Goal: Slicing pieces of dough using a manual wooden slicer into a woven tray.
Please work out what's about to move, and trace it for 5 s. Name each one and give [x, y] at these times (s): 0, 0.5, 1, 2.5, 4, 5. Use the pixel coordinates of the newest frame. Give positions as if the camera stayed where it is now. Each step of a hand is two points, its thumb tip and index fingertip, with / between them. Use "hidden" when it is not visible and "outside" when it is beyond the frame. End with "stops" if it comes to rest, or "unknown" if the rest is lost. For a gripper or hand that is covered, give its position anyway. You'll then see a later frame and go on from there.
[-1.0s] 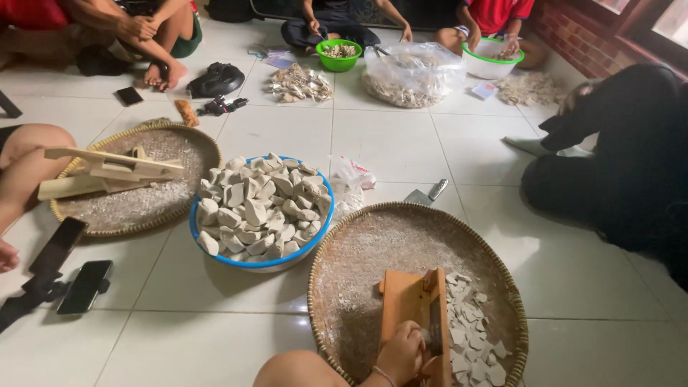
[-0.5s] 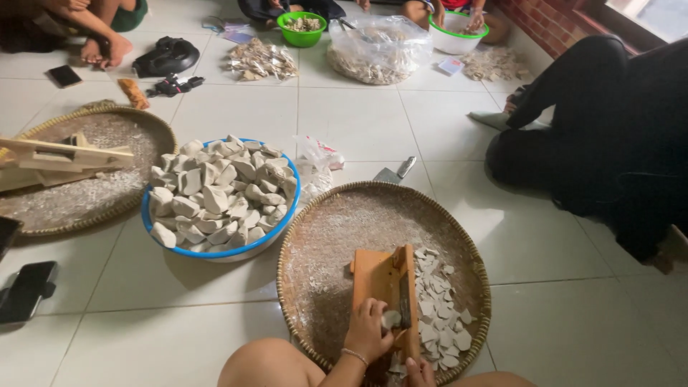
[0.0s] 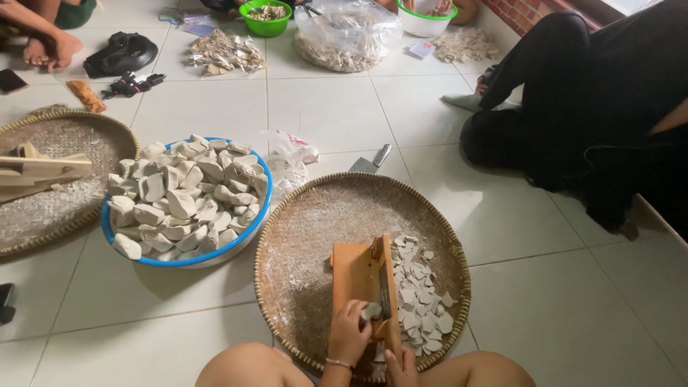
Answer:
right hand: [389, 348]/[390, 354] [394, 371]/[396, 356] [389, 366]/[394, 355] [410, 348]/[417, 324] [397, 349]/[398, 337] [395, 358]/[399, 353]

